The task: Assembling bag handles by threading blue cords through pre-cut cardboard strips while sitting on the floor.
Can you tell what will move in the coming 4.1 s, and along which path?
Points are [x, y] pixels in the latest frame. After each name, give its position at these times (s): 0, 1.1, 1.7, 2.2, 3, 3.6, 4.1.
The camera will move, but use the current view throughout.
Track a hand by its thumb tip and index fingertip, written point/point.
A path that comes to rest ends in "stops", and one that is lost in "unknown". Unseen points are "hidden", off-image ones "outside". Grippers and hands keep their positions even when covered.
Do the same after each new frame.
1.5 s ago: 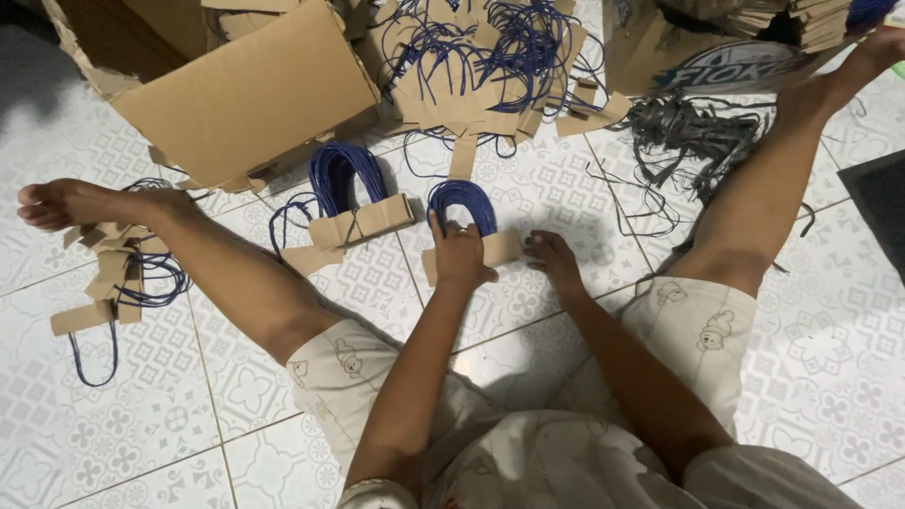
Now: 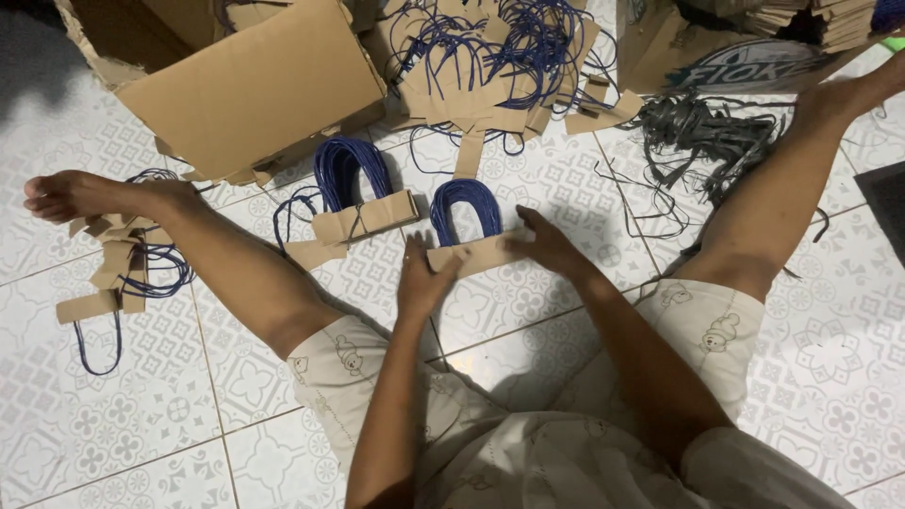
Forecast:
single blue cord handle with cardboard strip: [467, 154] [467, 154] [467, 154] [467, 154] [527, 145] [514, 243] [492, 250]
left hand: [462, 256]/[414, 236] [496, 286]/[477, 237] [493, 292]/[473, 239] [503, 276]/[476, 241] [518, 279]/[476, 234] [487, 257]/[475, 246] [466, 257]/[454, 241]
right hand: [501, 245]/[520, 209] [493, 281]/[485, 235] [485, 272]/[481, 234] [503, 200]/[496, 198] [544, 165]/[545, 144] [554, 248]/[553, 232] [519, 257]/[532, 225]

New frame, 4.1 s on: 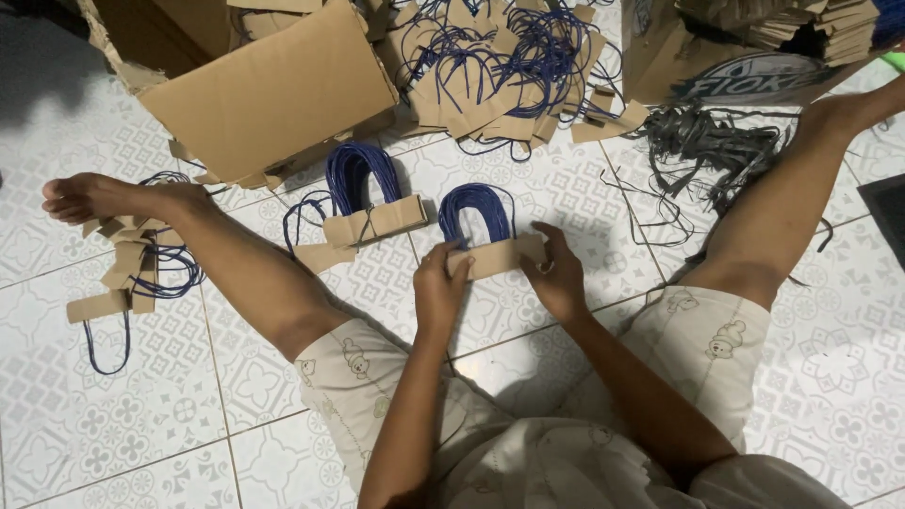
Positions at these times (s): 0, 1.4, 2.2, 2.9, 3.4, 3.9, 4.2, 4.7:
left hand: [470, 261]/[458, 246] [505, 280]/[484, 249] [495, 265]/[488, 256] [505, 281]/[494, 253] [506, 281]/[493, 247] stops
right hand: [522, 262]/[535, 230] [487, 228]/[510, 207] [468, 216]/[440, 188] [451, 233]/[439, 229] [461, 208]/[463, 204] [482, 208]/[485, 202] [484, 214]/[486, 204] [490, 220]/[491, 208]

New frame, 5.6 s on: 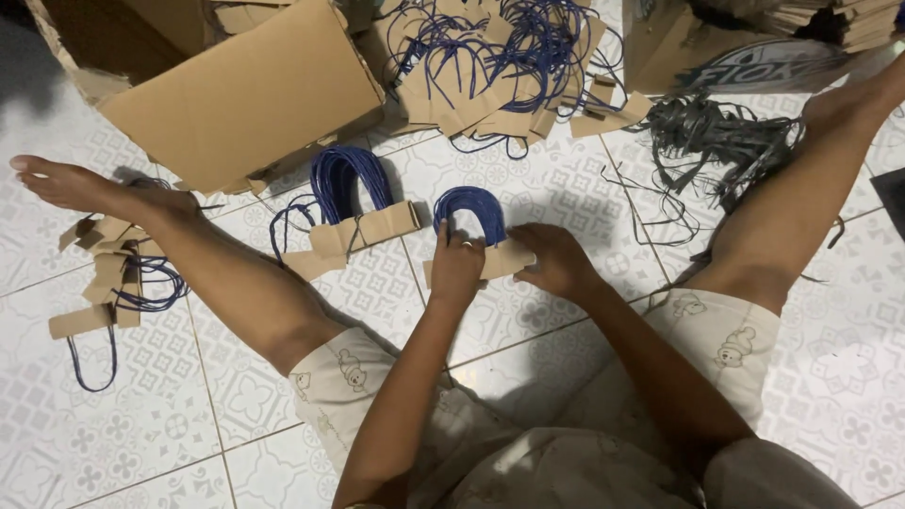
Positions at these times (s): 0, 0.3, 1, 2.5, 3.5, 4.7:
left hand: [481, 284]/[475, 241] [495, 284]/[476, 241] [478, 308]/[432, 256] [437, 257]/[419, 269] [457, 248]/[427, 261] [478, 308]/[436, 241]
right hand: [516, 280]/[511, 233] [521, 273]/[513, 235] [523, 280]/[514, 239] [537, 215]/[531, 235] [509, 221]/[520, 236] [516, 292]/[515, 227]

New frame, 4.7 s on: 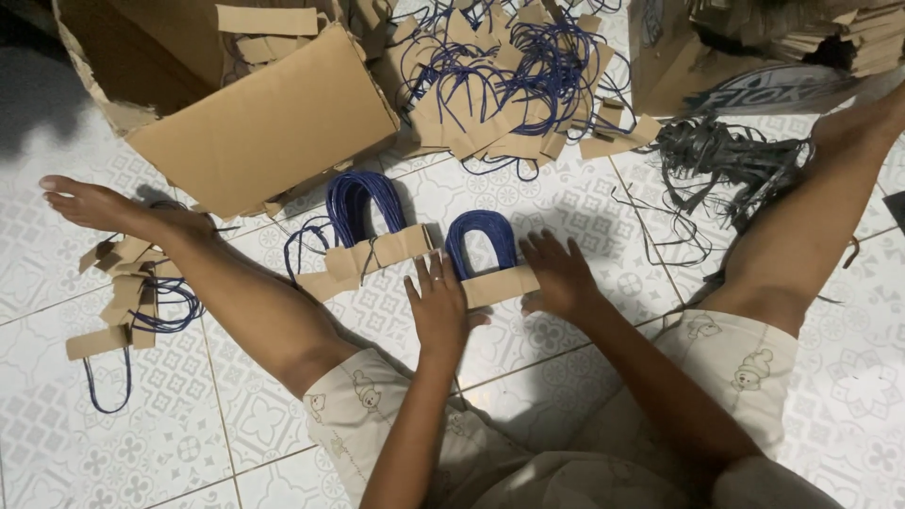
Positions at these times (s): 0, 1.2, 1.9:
left hand: [487, 324]/[445, 257] [506, 308]/[487, 255] [510, 296]/[484, 263]
right hand: [524, 308]/[522, 243] [558, 245]/[552, 231] [516, 277]/[518, 250]

